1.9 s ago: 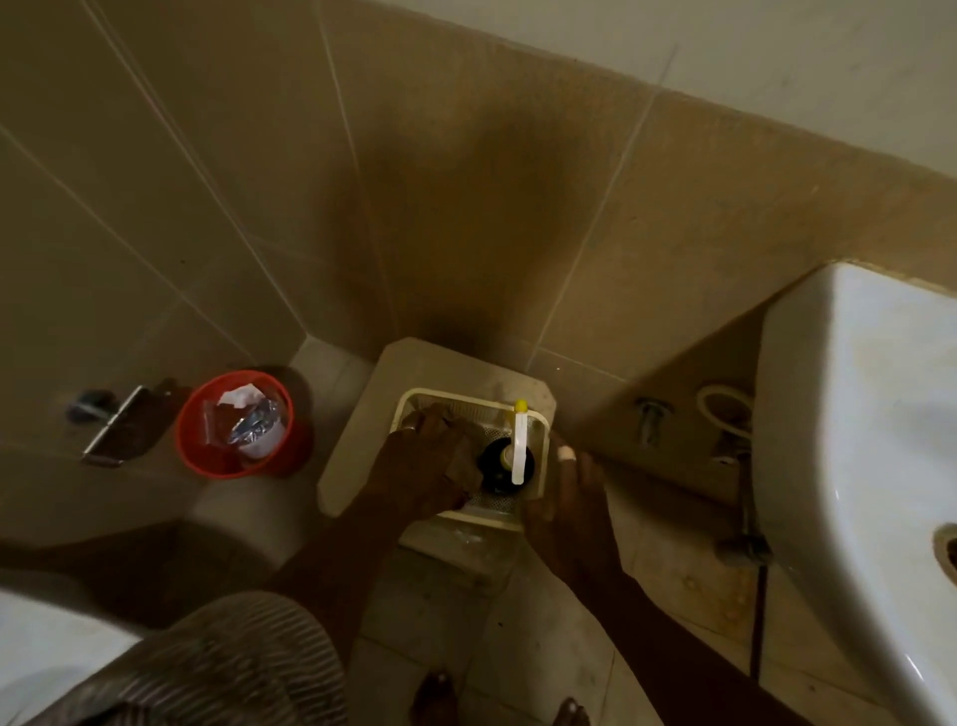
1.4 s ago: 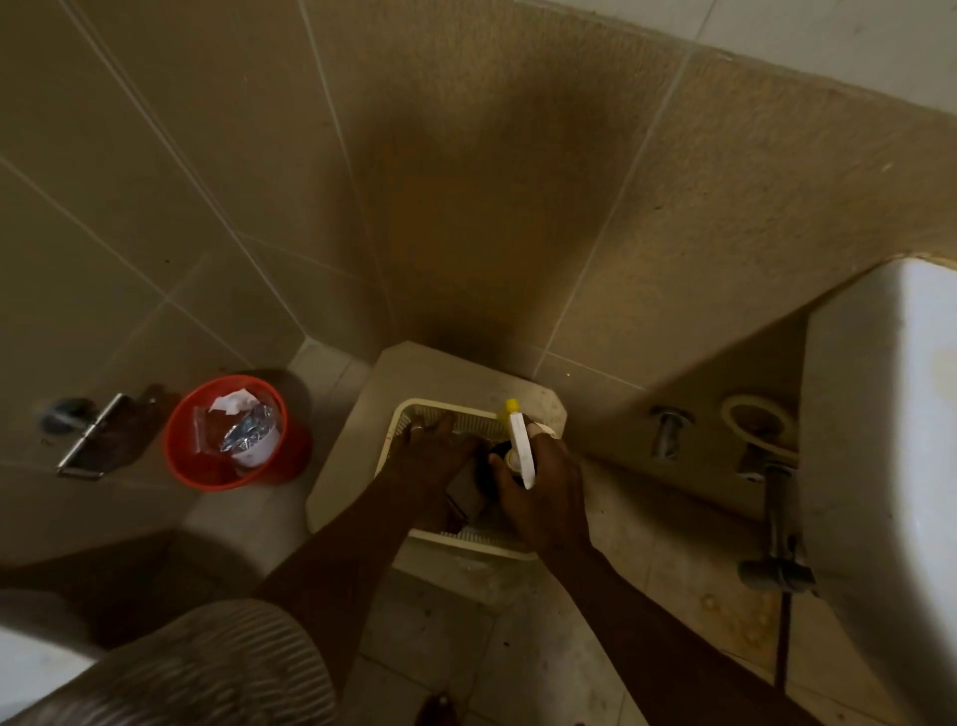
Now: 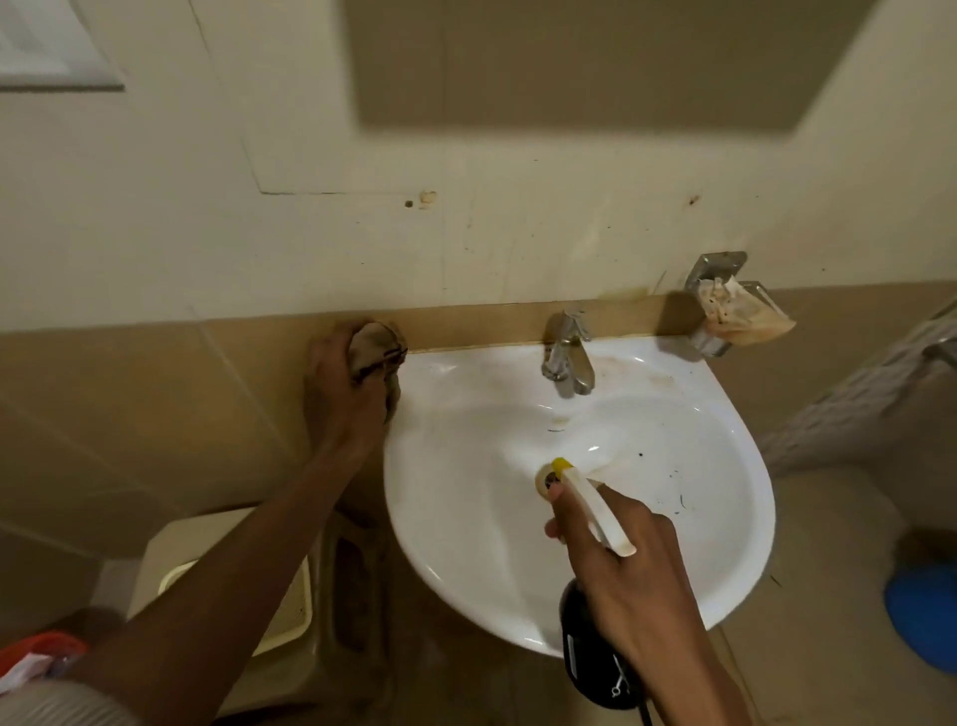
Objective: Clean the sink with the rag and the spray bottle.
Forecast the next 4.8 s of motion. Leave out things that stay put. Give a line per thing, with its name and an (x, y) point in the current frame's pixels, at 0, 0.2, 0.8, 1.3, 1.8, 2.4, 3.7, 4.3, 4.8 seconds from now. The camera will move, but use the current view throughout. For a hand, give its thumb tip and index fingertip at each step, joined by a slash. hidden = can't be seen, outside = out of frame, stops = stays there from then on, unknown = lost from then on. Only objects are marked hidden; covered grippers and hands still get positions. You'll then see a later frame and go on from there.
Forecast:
brown cloth rag: (375, 356) (428, 329) (499, 359) (462, 384) (427, 483) (417, 447) (470, 368) (494, 370) (421, 417)
black spray bottle with yellow and white trigger: (598, 614) (645, 578) (678, 527) (666, 487) (669, 549) (657, 506) (695, 546) (654, 529) (648, 534)
left hand: (378, 358)/(378, 326) (428, 342)/(430, 303) (522, 391)/(541, 368) (461, 405)/(474, 405) (418, 496)/(443, 494) (394, 440)/(421, 430) (455, 383)/(475, 349) (518, 401)/(538, 375) (445, 449)/(449, 446)
right hand: (562, 485)/(554, 538) (602, 461)/(591, 516) (627, 468)/(617, 497) (645, 428)/(601, 461) (622, 468)/(595, 470) (608, 428)/(582, 456) (643, 453)/(639, 491) (610, 450)/(598, 482) (602, 448)/(590, 487)

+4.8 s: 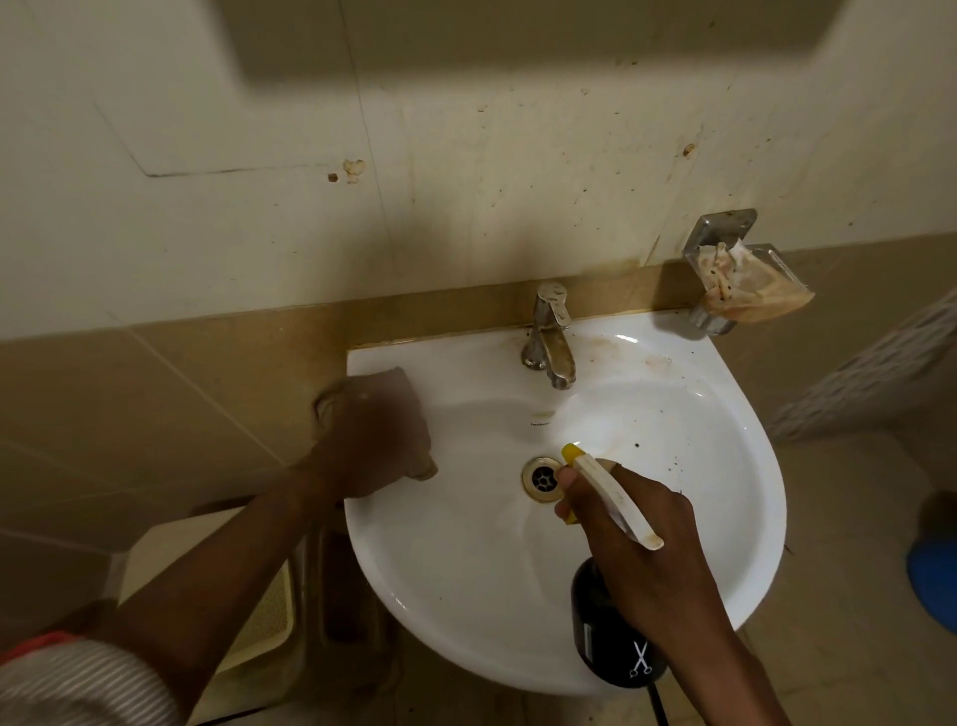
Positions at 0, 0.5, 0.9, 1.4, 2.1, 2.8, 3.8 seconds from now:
brown cloth rag: (381, 422) (371, 528) (456, 505) (416, 503) (579, 605) (402, 465) (532, 500)
black spray bottle with yellow and white trigger: (615, 596) (648, 637) (687, 629) (664, 623) (754, 601) (661, 691) outside
left hand: (409, 457)/(417, 451) (461, 564)/(445, 550) (463, 483)/(462, 493) (457, 514)/(453, 465) (625, 606)/(591, 606) (399, 436)/(401, 420) (544, 542)/(520, 486)
right hand: (575, 465)/(562, 510) (605, 493)/(583, 533) (626, 481)/(609, 520) (589, 496)/(591, 536) (712, 455)/(668, 468) (579, 537)/(581, 588) (713, 614)/(708, 676)

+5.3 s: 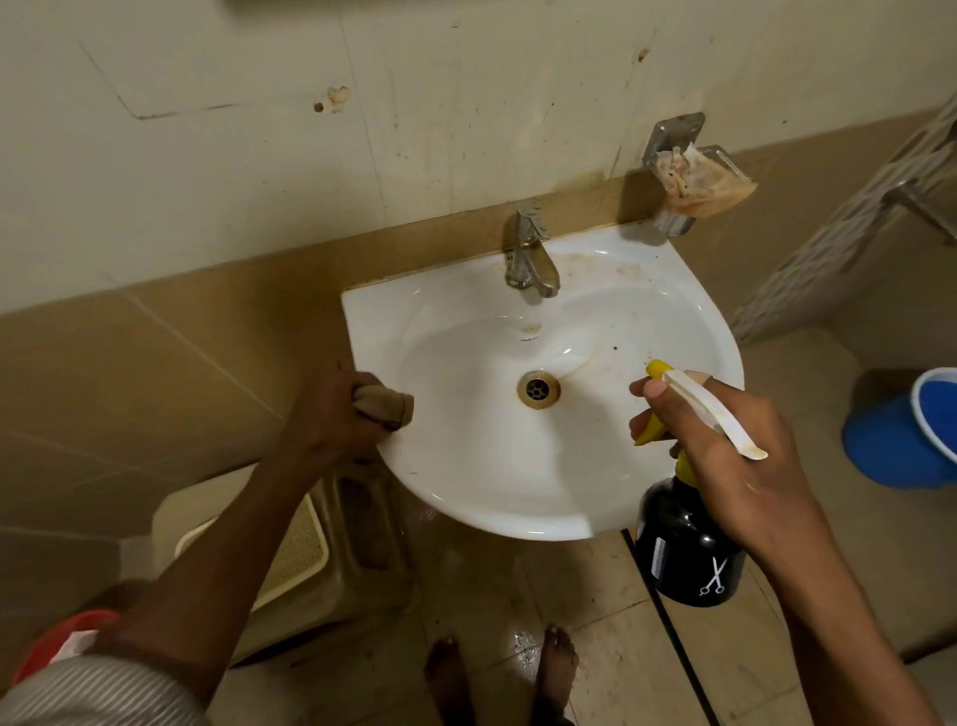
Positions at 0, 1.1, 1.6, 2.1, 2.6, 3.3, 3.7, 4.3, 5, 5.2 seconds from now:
brown cloth rag: (381, 406) (542, 393) (559, 403) (604, 393) (751, 382) (577, 418) (575, 395) (634, 359) (784, 434) (757, 494)
black spray bottle with yellow and white trigger: (689, 516) (784, 560) (797, 575) (814, 527) (870, 480) (879, 487) (864, 482) (874, 487) (953, 511) outside
left hand: (390, 427)/(388, 406) (552, 389)/(550, 385) (580, 406)/(557, 404) (629, 392)/(585, 402) (774, 348)/(774, 360) (567, 381)/(556, 402) (590, 398)/(555, 376) (670, 374)/(621, 352) (801, 459)/(778, 420) (757, 516)/(754, 479)
right hand: (660, 379)/(639, 415) (708, 429)/(709, 471) (738, 451)/(732, 477) (765, 417)/(762, 440) (844, 366)/(825, 397) (846, 380)/(809, 399) (826, 371)/(797, 403) (845, 384)/(815, 398) outside/(887, 400) outside/(898, 407)

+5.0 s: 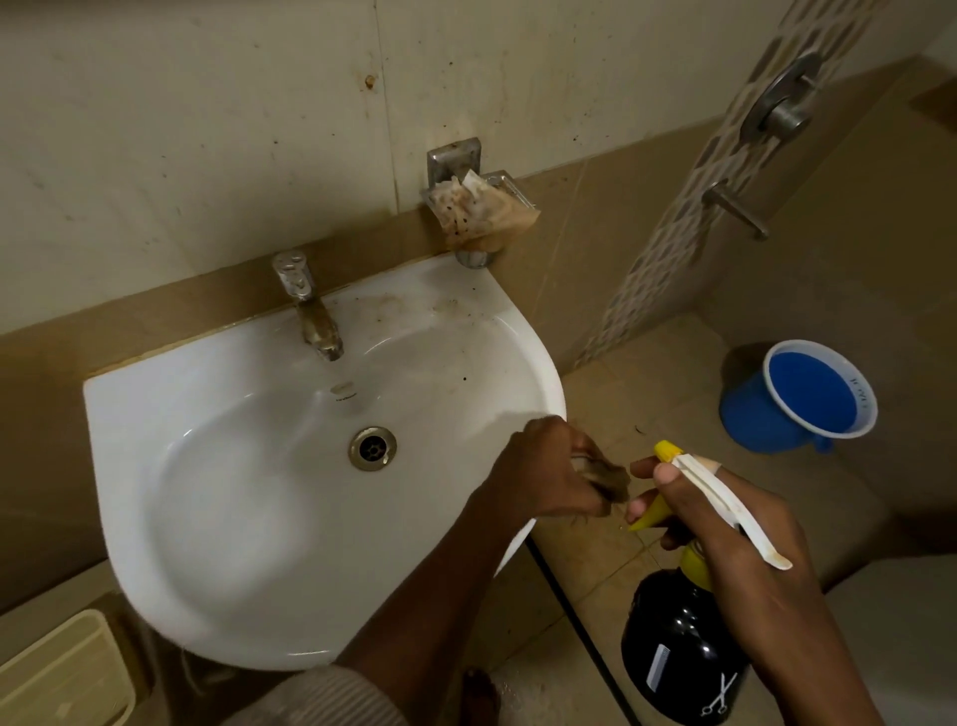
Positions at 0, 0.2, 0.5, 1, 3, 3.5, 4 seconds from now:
brown cloth rag: (598, 476) (572, 554) (428, 661) (302, 514) (442, 386) (441, 382) (441, 376)
black spray bottle with yellow and white trigger: (686, 611) (703, 622) (663, 635) (592, 664) (573, 518) (609, 493) (610, 467)
left hand: (611, 505)/(595, 459) (570, 583)/(572, 533) (423, 706)/(429, 637) (348, 516)/(336, 498) (434, 356)/(425, 373) unknown
right hand: (682, 458)/(635, 466) (696, 466)/(647, 473) (650, 476)/(614, 486) (578, 501)/(538, 500) (551, 422)/(546, 461) (598, 401)/(578, 424) (541, 381)/(531, 403)

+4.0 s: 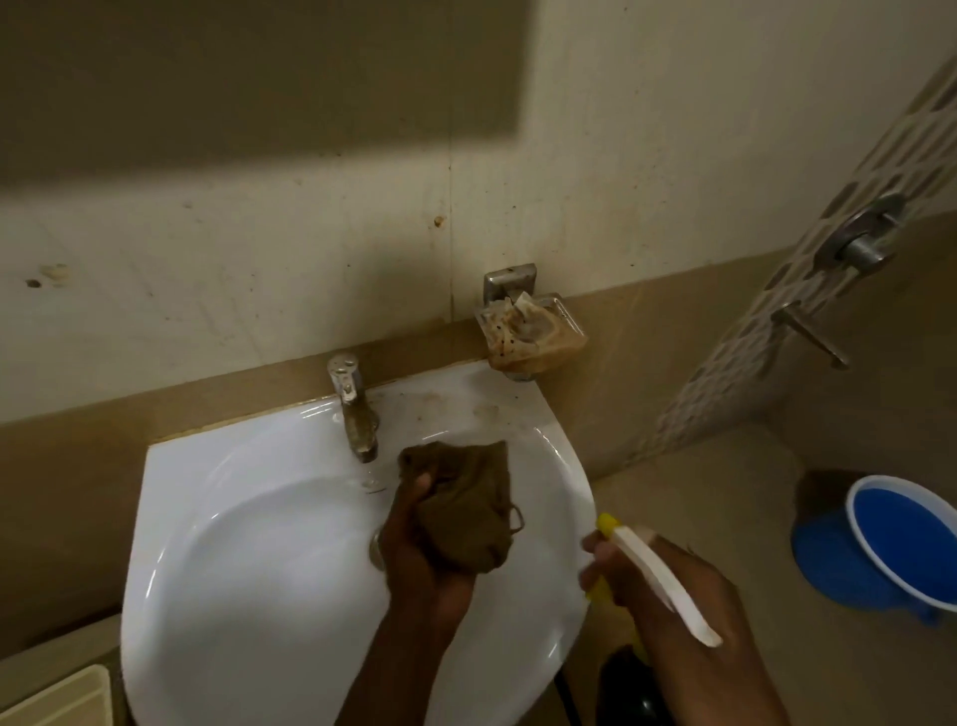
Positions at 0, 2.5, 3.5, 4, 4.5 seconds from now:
brown cloth rag: (464, 503) (633, 567) (474, 487) (550, 581) outside
black spray bottle with yellow and white trigger: (634, 659) (750, 631) (749, 705) outside outside
left hand: (433, 487)/(448, 473) (642, 602)/(641, 569) (474, 463)/(467, 455) (558, 597)/(569, 574) outside
right hand: (566, 532)/(552, 558) (820, 490)/(733, 470) (797, 574)/(753, 522) (786, 551)/(734, 538) (738, 625)/(677, 636)

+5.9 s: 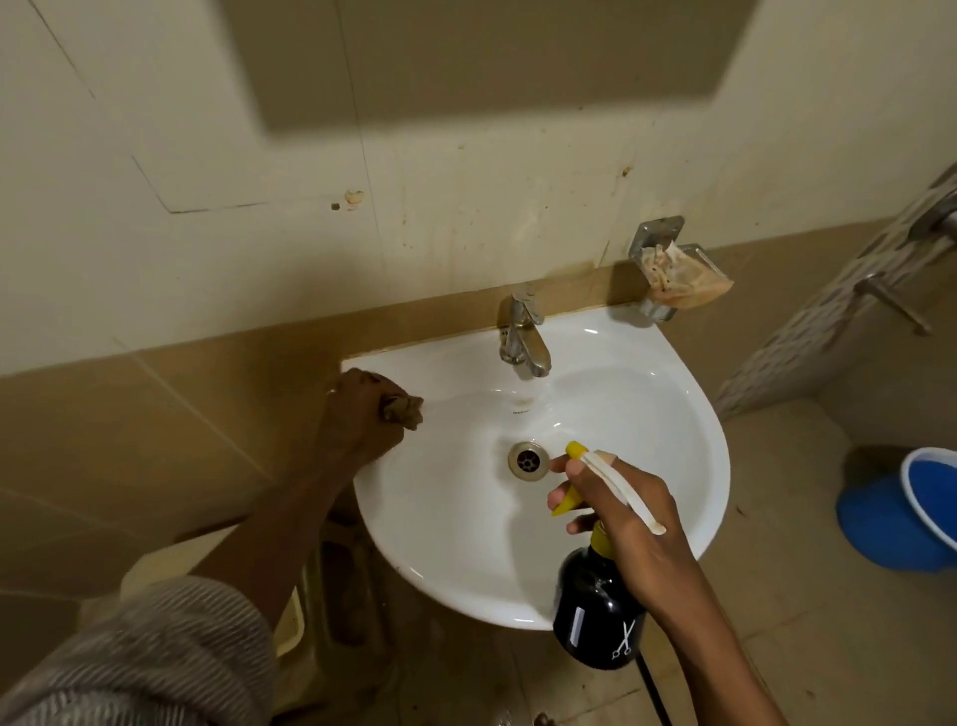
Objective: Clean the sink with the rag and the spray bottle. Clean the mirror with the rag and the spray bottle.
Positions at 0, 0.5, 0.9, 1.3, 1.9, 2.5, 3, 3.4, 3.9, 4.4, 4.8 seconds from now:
brown cloth rag: (398, 409) (470, 575) (654, 609) (551, 499) (501, 470) (611, 503) (567, 643) (278, 586) hidden hidden hidden
black spray bottle with yellow and white trigger: (600, 581) (631, 579) (758, 550) (821, 559) (778, 643) (851, 658) (801, 659) (724, 600) hidden hidden hidden
left hand: (408, 423)/(413, 418) (492, 602)/(503, 596) (671, 615)/(689, 590) (539, 491)/(561, 484) (506, 450)/(509, 449) (625, 516)/(628, 510) (557, 672)/(555, 648) (272, 637)/(300, 601) unknown
right hand: (575, 463)/(552, 473) (617, 457)/(591, 464) (765, 419)/(721, 427) (783, 438)/(760, 461) (725, 517)/(730, 566) (804, 521)/(774, 544) (784, 516)/(733, 517) (690, 435)/(652, 462) unknown

